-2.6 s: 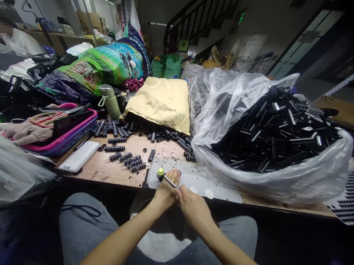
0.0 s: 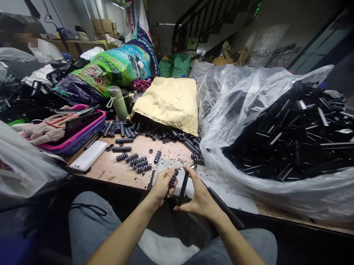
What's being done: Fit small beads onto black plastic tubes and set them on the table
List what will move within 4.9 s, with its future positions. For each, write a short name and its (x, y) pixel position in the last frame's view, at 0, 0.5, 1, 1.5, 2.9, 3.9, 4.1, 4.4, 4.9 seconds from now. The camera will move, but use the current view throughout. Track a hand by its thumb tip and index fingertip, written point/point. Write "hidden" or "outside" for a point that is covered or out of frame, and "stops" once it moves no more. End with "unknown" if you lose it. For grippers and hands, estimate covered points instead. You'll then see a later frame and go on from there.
small mallet with yellow-green tip: (215, 195) (215, 195) (215, 195) (218, 191) (209, 189) (234, 206) stops
black beaded roller: (171, 183) (177, 189) hidden hidden hidden hidden hidden hidden hidden
black plastic channel piece: (183, 188) (181, 188) (183, 182) (180, 178) hidden hidden hidden hidden hidden
black beaded roller: hidden hidden hidden hidden hidden (187, 176) (173, 173) (170, 179) (174, 184)
black plastic channel piece: hidden hidden hidden hidden hidden (195, 170) (183, 179) (185, 181) (179, 184)
left hand: (175, 169)/(180, 168) (183, 169)/(185, 172) (183, 183)/(185, 171) (174, 182)/(182, 176) (131, 137)/(126, 138) (198, 183)/(193, 183) (187, 173)/(180, 173) (178, 164)/(180, 165) (179, 164)/(182, 168)
right hand: (178, 205)/(187, 167) (176, 208)/(182, 167) (180, 192)/(184, 168) (212, 191)/(212, 199) (204, 174)/(206, 177) (195, 182)/(191, 170) (182, 193)/(183, 158) (180, 196)/(188, 160) (175, 205)/(180, 164)

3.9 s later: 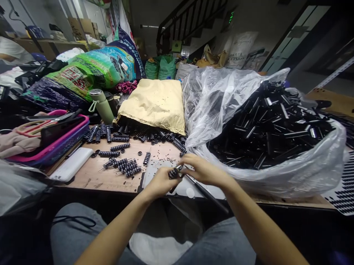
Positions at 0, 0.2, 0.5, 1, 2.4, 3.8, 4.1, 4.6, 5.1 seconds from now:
small mallet with yellow-green tip: (202, 189) (202, 189) (202, 189) (202, 189) (189, 179) (198, 186) stops
black beaded roller: (174, 173) (160, 172) (158, 178) (162, 183) hidden hidden hidden hidden hidden
black plastic channel piece: (180, 167) (170, 177) (172, 179) (166, 182) (161, 177) hidden hidden hidden hidden
black beaded roller: hidden hidden hidden hidden hidden hidden (149, 145) (174, 176) (163, 185)
black plastic channel piece: hidden hidden hidden hidden hidden hidden hidden (200, 181) (177, 175)
left hand: (183, 179)/(179, 179) (174, 171)/(167, 172) (164, 163)/(167, 164) (165, 163)/(169, 167) (173, 188)/(172, 172) (132, 143)/(132, 140) (153, 146)/(154, 146) (185, 181)/(183, 175) (171, 169)/(173, 169)
right hand: (181, 178)/(177, 167) (170, 191)/(169, 157) (168, 194)/(174, 158) (163, 203)/(166, 162) (187, 182)/(189, 192) (214, 144)/(216, 145) (209, 144)/(212, 144) (204, 170)/(208, 175) (175, 192)/(179, 156)

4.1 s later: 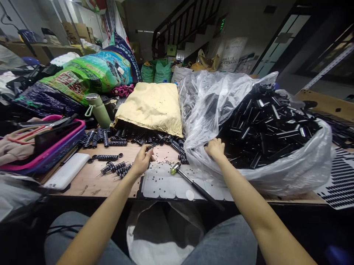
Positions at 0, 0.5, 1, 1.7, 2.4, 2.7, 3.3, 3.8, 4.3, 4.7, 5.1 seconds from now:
small mallet with yellow-green tip: (197, 187) (197, 187) (197, 187) (197, 187) (196, 186) (197, 191) (177, 189) (190, 185) (196, 191) stops
black beaded roller: (148, 149) (174, 179) (163, 188) (163, 191) hidden hidden hidden hidden hidden hidden hidden
black plastic channel piece: hidden (200, 183) (177, 178) (168, 189) (168, 181) (166, 180) hidden hidden hidden hidden hidden
black beaded roller: (107, 158) (107, 158) (107, 158) (107, 158) (107, 158) (107, 158) (107, 158) (109, 159) (128, 147) (168, 181) (170, 178)
black plastic channel piece: hidden hidden hidden hidden hidden hidden hidden hidden hidden (198, 160) (175, 188)
left hand: (152, 149)/(153, 150) (184, 183)/(183, 178) (171, 172)/(172, 172) (167, 171)/(171, 173) (162, 185)/(170, 178) (160, 185)/(168, 177) (170, 187)/(174, 177) (116, 158)/(120, 152) (133, 150)/(134, 148) (176, 167)/(175, 171) (179, 178)/(176, 179)
right hand: (207, 146)/(209, 145) (203, 172)/(207, 176) (175, 196)/(178, 159) (165, 210)/(168, 170) (187, 184)/(190, 179) (195, 188)/(195, 196) (177, 189)/(179, 198) (187, 179)/(192, 184) (207, 143)/(208, 145) (207, 166)/(207, 166) (175, 198)/(175, 170)

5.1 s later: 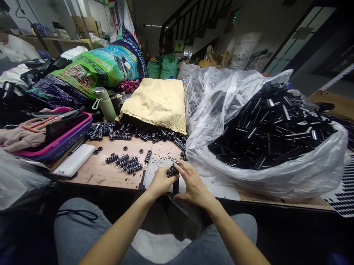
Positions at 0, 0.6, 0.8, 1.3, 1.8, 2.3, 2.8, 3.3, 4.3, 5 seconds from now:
small mallet with yellow-green tip: (197, 185) (197, 185) (197, 185) (197, 185) (196, 190) (182, 183) (195, 177) stops
black beaded roller: (172, 172) (165, 185) (166, 184) hidden hidden hidden hidden hidden hidden hidden
black plastic channel piece: (176, 183) (170, 183) (171, 182) (172, 173) (170, 173) hidden hidden hidden hidden hidden
short stack of black beads on a pin: hidden (112, 158) (112, 158) (112, 158) (112, 158) (112, 158) (112, 158) (112, 158) (99, 148) hidden
short stack of black beads on a pin: (135, 169) (135, 169) (135, 169) (135, 169) (135, 169) (135, 169) (135, 169) (135, 169) (114, 166) (120, 163)
left hand: (180, 173)/(178, 174) (170, 166)/(175, 168) (172, 166)/(174, 170) (168, 180)/(174, 171) (166, 179)/(173, 172) (172, 180)/(176, 171) (151, 168)/(152, 157) (130, 159)/(136, 154) (105, 150)/(105, 149) (105, 137)/(103, 137)
right hand: (176, 192)/(177, 165) (165, 205)/(173, 166) (167, 200)/(173, 166) (179, 182)/(182, 168) (195, 188)/(198, 198) (181, 185)/(184, 194) (189, 174)/(195, 178) (188, 174)/(195, 178) (120, 165)/(114, 159) (144, 171)/(142, 166)

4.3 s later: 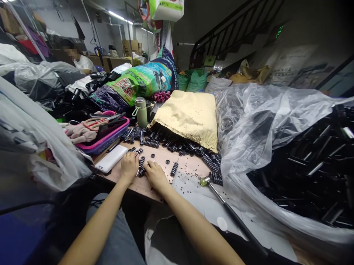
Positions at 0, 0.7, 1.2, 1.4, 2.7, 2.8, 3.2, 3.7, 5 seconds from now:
black plastic channel piece: hidden (175, 188) (203, 206) (201, 206) (201, 206) (202, 207) (201, 206) (201, 205) (202, 210)
short stack of black beads on a pin: (142, 172) (149, 171) stops
left hand: (137, 154)/(136, 153) (136, 141)/(134, 140) (137, 133)/(135, 136) (140, 135)/(138, 137) (141, 133)/(139, 133) (143, 132)/(141, 133) (150, 130)/(146, 131) (158, 146)/(157, 144) (209, 211)/(199, 209)
right hand: (147, 172)/(143, 165) (172, 185)/(170, 179) (198, 201)/(197, 198) (197, 200)/(197, 197) (197, 200)/(197, 198) (198, 200)/(197, 198) (198, 200)/(197, 198) (198, 200)/(196, 199) (203, 225)/(203, 188)

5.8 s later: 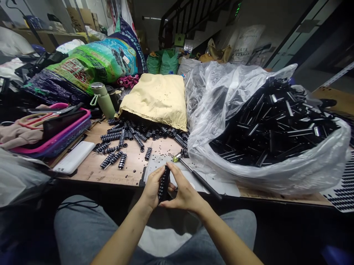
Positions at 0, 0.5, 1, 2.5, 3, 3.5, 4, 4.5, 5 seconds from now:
small mallet with yellow-green tip: (197, 176) (197, 176) (197, 176) (201, 176) hidden hidden hidden hidden (183, 159)
black plastic channel piece: (166, 183) (168, 181) (173, 171) hidden hidden hidden hidden hidden hidden
thin metal rod with black beads: hidden hidden hidden hidden (145, 151) (144, 158) (144, 160) (139, 156) (142, 157)
small black bead: hidden hidden hidden hidden hidden (153, 150) (147, 156) hidden hidden
left hand: (166, 167)/(169, 165) (169, 166)/(169, 163) (168, 178)/(174, 168) (171, 185)/(172, 175) (146, 156)/(148, 153) (148, 156)/(151, 155) (148, 157)/(146, 151) (143, 155)/(144, 151) (147, 156)/(147, 151)
right hand: (162, 206)/(168, 164) (165, 200)/(169, 164) (178, 181)/(181, 165) (196, 175)/(199, 175) (160, 140)/(158, 139) (153, 146)/(154, 150) (150, 152)/(149, 152) (147, 147)/(147, 144) (152, 152)/(150, 150)

